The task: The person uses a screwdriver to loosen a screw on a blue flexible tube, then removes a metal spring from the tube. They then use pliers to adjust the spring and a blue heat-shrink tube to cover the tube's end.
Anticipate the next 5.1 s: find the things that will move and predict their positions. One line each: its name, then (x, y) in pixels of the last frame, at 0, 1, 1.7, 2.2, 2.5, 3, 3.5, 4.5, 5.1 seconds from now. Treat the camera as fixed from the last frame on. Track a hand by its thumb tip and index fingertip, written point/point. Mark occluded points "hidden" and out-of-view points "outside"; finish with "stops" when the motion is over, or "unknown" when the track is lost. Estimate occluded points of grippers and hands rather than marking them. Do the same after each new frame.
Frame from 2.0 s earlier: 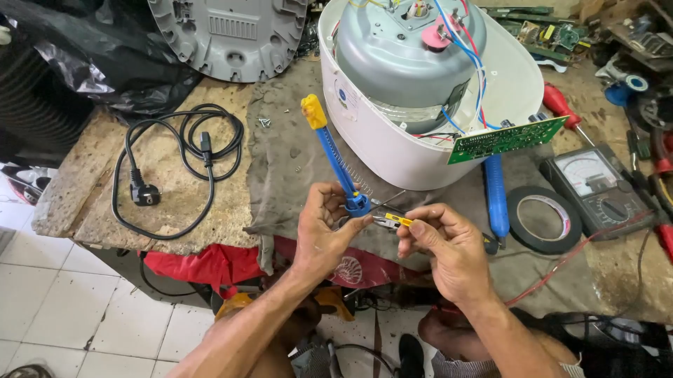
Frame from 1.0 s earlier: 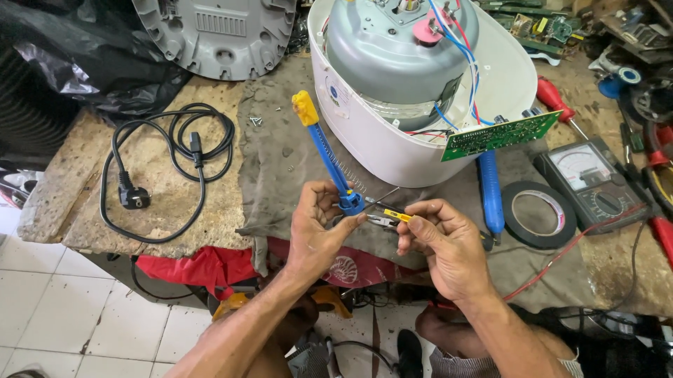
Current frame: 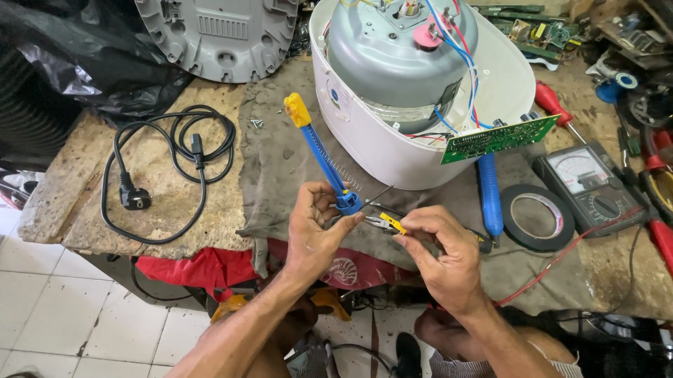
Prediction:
blue plunger with yellow cap and spring: (324, 160) (322, 158) (344, 164) (345, 164) (347, 166) (342, 165) (345, 167) (359, 165) (315, 156)
small yellow plastic piece: (393, 223) (407, 211) (386, 221) (385, 222) (386, 225) (394, 240) (403, 241) (404, 227) (379, 195)
left hand: (361, 216)/(338, 193) (360, 214)/(332, 189) (371, 225)/(348, 195) (371, 227)/(350, 197) (377, 231)/(354, 197) (374, 232)/(352, 196) (376, 234)/(352, 189) (366, 195)/(370, 186) (329, 181)/(334, 170)
right hand: (396, 236)/(402, 226) (422, 216)/(420, 213) (391, 230)/(395, 218) (393, 232)/(394, 222) (393, 235)/(393, 226) (407, 245)/(399, 235) (416, 239)/(397, 215) (417, 224)/(400, 216) (377, 210)/(377, 188)

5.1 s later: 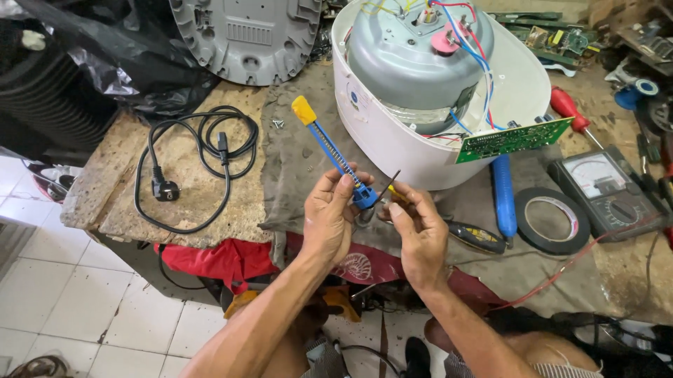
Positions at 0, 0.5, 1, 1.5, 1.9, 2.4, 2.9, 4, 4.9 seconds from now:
blue plunger with yellow cap and spring: (335, 154) (337, 158) (343, 160) (350, 163) (351, 163) (346, 173) (348, 174) (371, 167) (377, 164)
small yellow plastic piece: (395, 192) (395, 218) (391, 217) (389, 215) (389, 213) (386, 216) (387, 213) (404, 210) (404, 213)
left hand: (348, 178)/(353, 168) (348, 182)/(353, 173) (356, 187)/(361, 176) (365, 191)/(368, 179) (370, 196)/(370, 178) (375, 204)/(370, 187) (374, 209)/(374, 189) (396, 225)/(381, 200) (393, 226)/(382, 200)
right hand: (394, 206)/(394, 186) (391, 226)/(396, 215) (388, 223)/(389, 215) (385, 220)/(386, 212) (383, 220)/(385, 213) (383, 224)/(387, 218) (382, 222)/(384, 216) (403, 212)/(406, 206) (409, 218)/(411, 208)

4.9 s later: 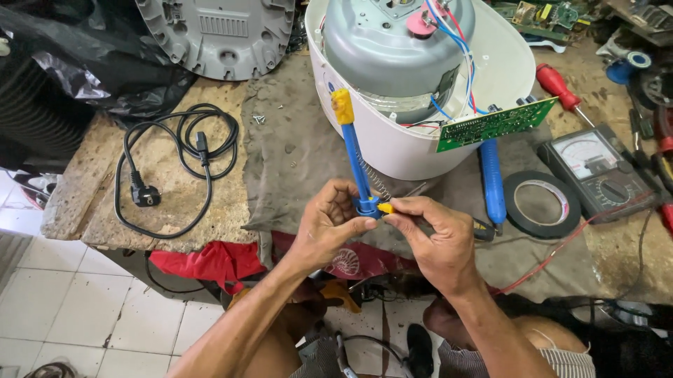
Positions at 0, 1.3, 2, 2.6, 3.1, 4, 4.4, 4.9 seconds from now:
blue plunger with yellow cap and spring: (355, 158) (362, 174) (366, 178) (367, 185) (365, 184) (365, 183) (352, 171) (344, 173)
small yellow plastic piece: (385, 208) (379, 217) (379, 222) (380, 224) (378, 223) (374, 221) (369, 215) (375, 220)
left hand: (375, 221)/(363, 194) (368, 228)/(361, 208) (366, 227)/(362, 205) (369, 230)/(364, 210) (370, 233)/(362, 215) (376, 234)/(360, 217) (352, 206)/(354, 207) (349, 198)/(366, 200)
right hand: (390, 212)/(392, 202) (382, 219)/(381, 217) (377, 227)/(376, 221) (379, 233)/(378, 226) (377, 229)/(376, 223) (375, 222)/(375, 224) (366, 219)/(369, 212) (378, 223)/(379, 221)

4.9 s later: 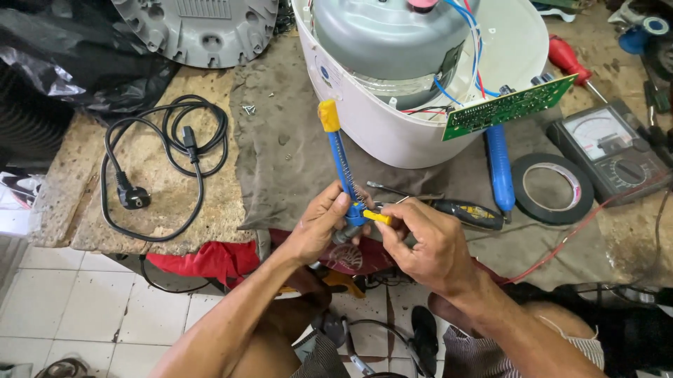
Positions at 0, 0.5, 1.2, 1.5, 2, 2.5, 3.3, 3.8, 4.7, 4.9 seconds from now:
blue plunger with yellow cap and spring: (342, 166) (332, 163) (323, 150) (315, 147) (309, 153) (312, 157) (302, 158) (303, 160) (307, 160) (308, 158)
small yellow plastic piece: (376, 216) (384, 223) (362, 246) (385, 224) (373, 161) (367, 161) stops
left hand: (348, 193)/(367, 193) (334, 193)/(359, 191) (326, 181)/(356, 172) (320, 178)/(350, 171) (325, 176)/(350, 162) (316, 172)/(320, 157) (319, 174)/(318, 159) (327, 177)/(324, 164) (328, 177)/(328, 176) (334, 181)/(330, 178)
right hand: (380, 220)/(381, 217) (385, 227)/(390, 224) (364, 255)/(370, 244) (388, 233)/(388, 220) (385, 168)/(382, 167) (383, 166)/(380, 166) stops

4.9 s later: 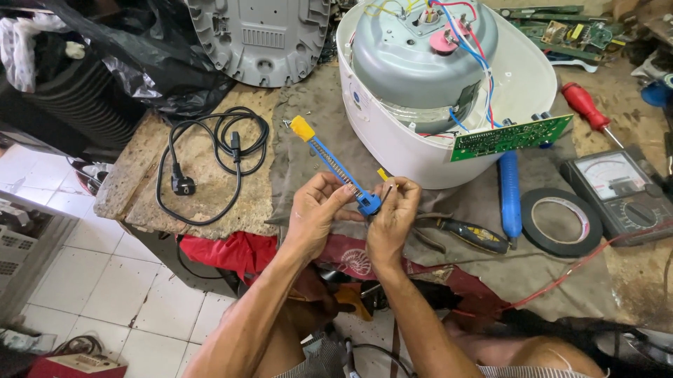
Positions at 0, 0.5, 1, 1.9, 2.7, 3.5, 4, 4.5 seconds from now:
blue plunger with yellow cap and spring: (334, 166) (330, 166) (334, 167) (338, 165) (365, 161) (354, 160) (344, 160) (342, 162)
small yellow plastic piece: (383, 174) (403, 201) (412, 215) (383, 227) (402, 231) (386, 225) (379, 229) (377, 227)
left hand: (354, 187)/(351, 184) (349, 185)/(346, 183) (352, 187)/(349, 185) (352, 186)/(352, 185) (372, 189)/(379, 181) (361, 184)/(363, 173) (357, 187)/(356, 178) (358, 190)/(353, 186)
right hand: (396, 184)/(393, 181) (402, 210)/(413, 203) (408, 224)/(418, 215) (384, 233)/(387, 228) (405, 237)/(408, 233) (389, 230)/(391, 225) (380, 229)/(384, 230) (375, 231)/(380, 230)

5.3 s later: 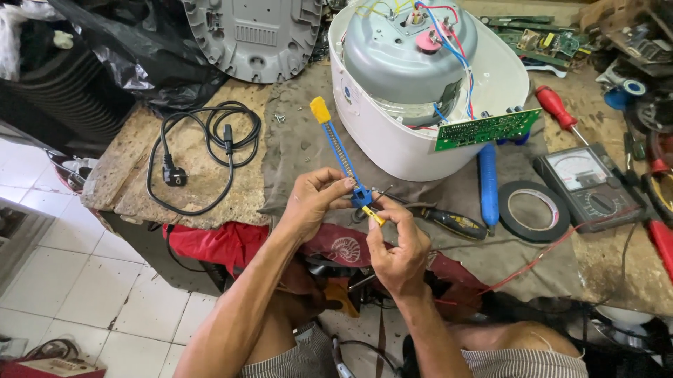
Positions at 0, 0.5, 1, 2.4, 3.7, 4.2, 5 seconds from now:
blue plunger with yellow cap and spring: (341, 153) (349, 151) (361, 150) (356, 145) (365, 147) (368, 147) (353, 164)
small yellow plastic piece: (372, 215) (372, 222) (378, 223) (381, 220) (374, 205) (375, 202) (342, 211)
left hand: (357, 181)/(354, 181) (354, 180)/(361, 179) (358, 183)/(370, 173) (353, 193)/(358, 174) (361, 197)/(363, 176) (362, 199)/(362, 174) (328, 217)/(330, 186)
right hand: (374, 218)/(377, 215) (372, 224)/(377, 224) (380, 225)/(385, 223) (379, 223)/(385, 221) (373, 209)/(380, 202) (371, 206)/(379, 196) (343, 218)/(340, 210)

